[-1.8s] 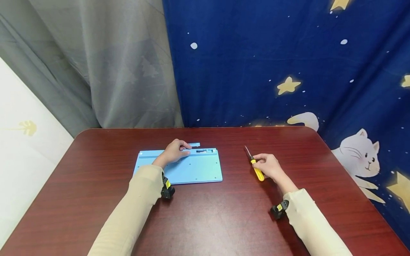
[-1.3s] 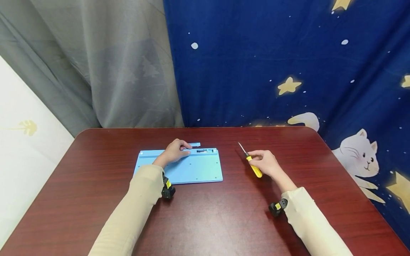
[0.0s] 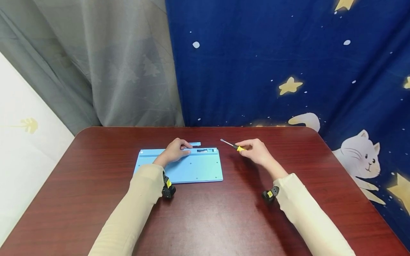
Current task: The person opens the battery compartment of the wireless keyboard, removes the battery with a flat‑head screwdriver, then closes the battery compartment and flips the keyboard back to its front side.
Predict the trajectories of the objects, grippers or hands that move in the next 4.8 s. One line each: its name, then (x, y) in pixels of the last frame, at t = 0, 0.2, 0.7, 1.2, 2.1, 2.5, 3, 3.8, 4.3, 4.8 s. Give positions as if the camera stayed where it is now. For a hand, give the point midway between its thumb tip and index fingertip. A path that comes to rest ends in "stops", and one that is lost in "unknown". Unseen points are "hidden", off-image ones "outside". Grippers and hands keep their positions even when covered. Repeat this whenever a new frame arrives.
yellow-handled screwdriver: (238, 148) (236, 147) (229, 146) (224, 147) (222, 144) (220, 143) (218, 142) (216, 140) (211, 139) (217, 140)
right hand: (235, 149) (234, 147) (228, 145) (223, 146) (220, 143) (218, 142) (216, 140) (214, 138) (206, 135) (216, 138)

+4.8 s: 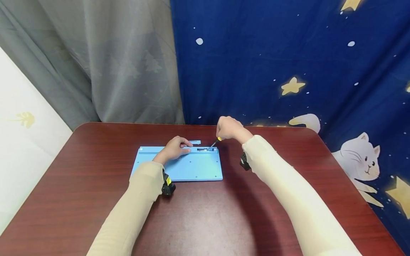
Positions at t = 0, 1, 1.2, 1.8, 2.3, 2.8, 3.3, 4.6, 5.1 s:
yellow-handled screwdriver: (218, 140) (225, 147) (226, 148) (226, 153) (227, 154) (236, 155) (243, 159) (251, 167) (250, 167)
left hand: (187, 149) (187, 149) (187, 149) (188, 149) (197, 150) (202, 151) (202, 152) (207, 150) (203, 152)
right hand: (217, 137) (225, 146) (225, 149) (225, 155) (225, 157) (233, 158) (239, 160) (245, 166) (244, 167)

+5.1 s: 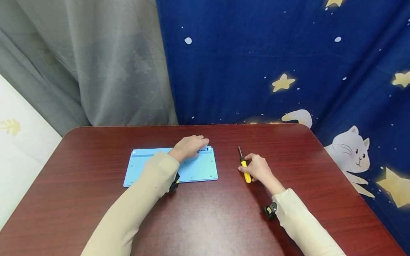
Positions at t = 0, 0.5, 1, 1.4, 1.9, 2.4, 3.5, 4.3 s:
small black battery: hidden (197, 149) (197, 148) (198, 149) (197, 148) (196, 147) (193, 142) (180, 140)
left hand: (197, 152) (196, 150) (195, 150) (196, 149) (196, 149) (195, 149) (193, 142) (179, 140)
right hand: (239, 165) (238, 163) (237, 160) (222, 163) (208, 164) stops

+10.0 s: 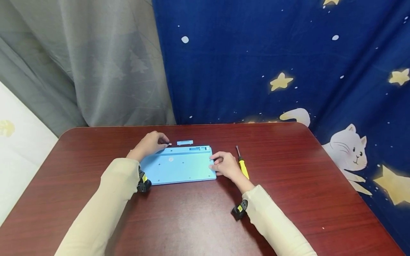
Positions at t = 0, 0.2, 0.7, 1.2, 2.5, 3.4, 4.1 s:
right hand: (206, 164) (206, 164) (206, 164) (206, 164) (190, 136) (185, 142) (187, 143)

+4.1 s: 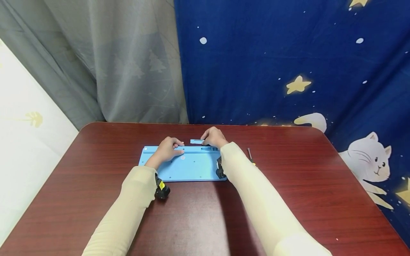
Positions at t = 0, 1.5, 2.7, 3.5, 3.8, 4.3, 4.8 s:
light blue battery cover: (198, 142) (205, 144) (210, 147) stops
right hand: (198, 143) (206, 143) (212, 146) stops

